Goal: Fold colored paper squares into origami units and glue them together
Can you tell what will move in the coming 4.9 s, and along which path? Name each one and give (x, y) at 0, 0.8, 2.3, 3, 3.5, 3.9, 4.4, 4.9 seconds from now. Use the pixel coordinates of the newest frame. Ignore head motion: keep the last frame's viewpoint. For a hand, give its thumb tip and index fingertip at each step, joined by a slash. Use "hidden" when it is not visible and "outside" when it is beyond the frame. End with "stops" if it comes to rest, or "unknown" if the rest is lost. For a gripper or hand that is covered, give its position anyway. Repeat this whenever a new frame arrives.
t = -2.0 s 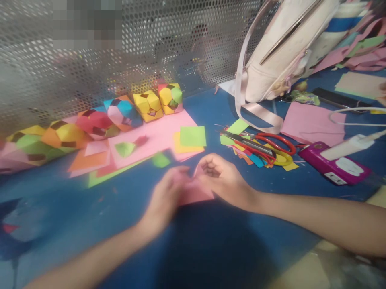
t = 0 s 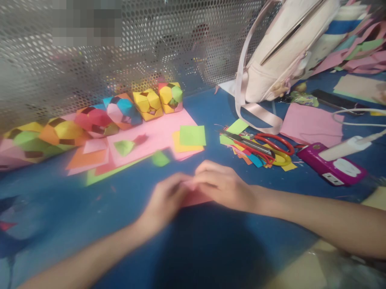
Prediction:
pink origami paper: (194, 193) (193, 191) (195, 190) (194, 193) (194, 196) (194, 197) (195, 198) (197, 201)
right hand: (200, 182)/(192, 190) (202, 184)/(190, 189) (198, 178)/(198, 183) (199, 174)/(194, 182) (199, 177)/(198, 186) (198, 177)/(196, 187) (198, 176)/(195, 184) (199, 180)/(197, 189)

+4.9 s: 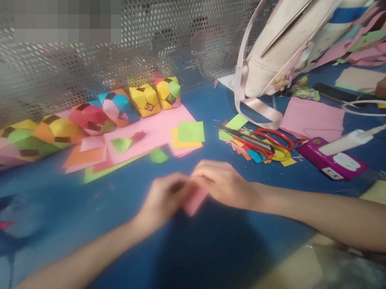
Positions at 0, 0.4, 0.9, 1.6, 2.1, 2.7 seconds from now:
pink origami paper: (195, 197) (192, 192) (192, 181) (190, 183) (192, 189) (189, 188)
left hand: (191, 184)/(193, 188) (188, 182)/(191, 185) (182, 177)/(185, 182) (181, 179)/(178, 179) (185, 179)/(180, 184) (184, 179)/(181, 181)
right hand: (197, 176)/(195, 186) (194, 178)/(193, 183) (197, 168)/(197, 174) (195, 169)/(196, 174) (196, 177)/(199, 185) (194, 179)/(190, 181)

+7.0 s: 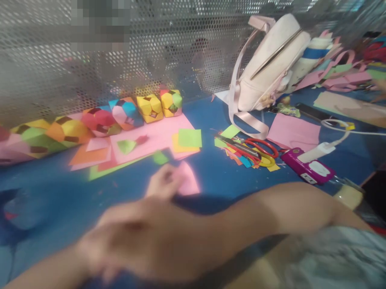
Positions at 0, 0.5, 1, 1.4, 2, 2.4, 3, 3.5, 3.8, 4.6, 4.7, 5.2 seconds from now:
right hand: (118, 225)/(120, 222) (187, 171)/(188, 176) (193, 175)/(193, 181) (196, 174)/(190, 181) (190, 174)/(190, 180) (192, 173)/(193, 180) (192, 174)/(192, 181) (193, 171)/(191, 176) (193, 170)/(191, 175) (190, 178)/(188, 172) (191, 174)/(191, 173) (193, 175)/(192, 182)

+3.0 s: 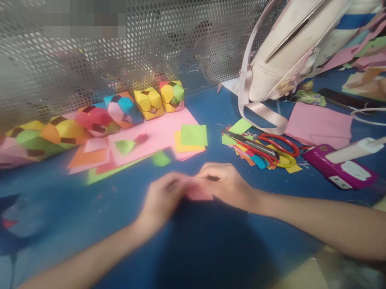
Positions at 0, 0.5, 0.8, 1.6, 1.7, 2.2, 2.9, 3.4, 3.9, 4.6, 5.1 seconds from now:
pink origami paper: (198, 189) (198, 187) (197, 187) (195, 185) (192, 186) (189, 189) (190, 189) (192, 188) (189, 185) (191, 188) (191, 188)
right hand: (197, 179)/(196, 187) (198, 175)/(195, 181) (198, 174)/(196, 180) (194, 183)/(192, 176) (195, 179)/(195, 178) (198, 181)/(197, 189) (192, 182)/(194, 188) (192, 182)/(194, 188) (193, 179)/(194, 186) (193, 179)/(195, 186) (194, 179)/(196, 188)

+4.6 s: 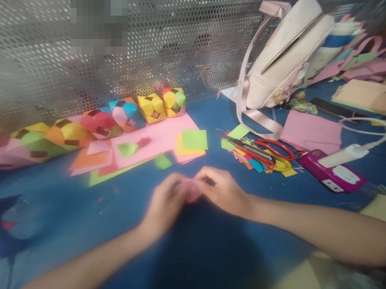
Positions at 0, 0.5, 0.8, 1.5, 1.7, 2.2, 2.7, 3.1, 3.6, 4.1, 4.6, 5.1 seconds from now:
left hand: (189, 183)/(190, 191) (187, 181)/(191, 188) (186, 184)/(189, 179) (187, 183)/(192, 188) (187, 183)/(193, 188) (186, 182)/(189, 185) (183, 180)/(186, 182) (185, 182)/(184, 186) (193, 184)/(194, 186) (189, 183)/(192, 187) (192, 188)/(189, 187) (191, 191)/(190, 192)
right hand: (194, 181)/(196, 188) (195, 181)/(197, 190) (195, 180)/(198, 189) (196, 180)/(197, 188) (196, 181)/(199, 189) (196, 181)/(197, 188) (197, 178)/(197, 185) (198, 174)/(197, 181) (198, 178)/(197, 187) (197, 182)/(199, 190) (195, 183)/(197, 188) (194, 185)/(201, 194)

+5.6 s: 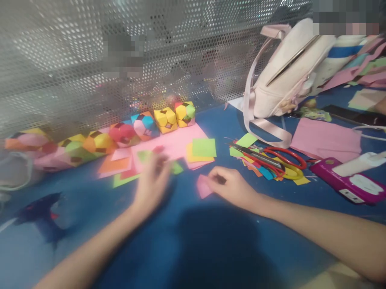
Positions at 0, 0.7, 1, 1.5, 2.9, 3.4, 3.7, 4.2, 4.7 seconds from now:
pink origami paper: (204, 186) (205, 179) (205, 177) (205, 179) hidden hidden hidden hidden hidden
green folded origami unit: (176, 168) (184, 176) (199, 190) (201, 190) (200, 192) (201, 187) stops
left hand: (172, 164)/(172, 161) (180, 172)/(179, 176) (193, 183)/(191, 187) (196, 183)/(191, 180) (196, 190)/(197, 189) (197, 185)/(199, 180) (198, 187)/(201, 182) (198, 187)/(200, 184) (195, 187)/(196, 186)

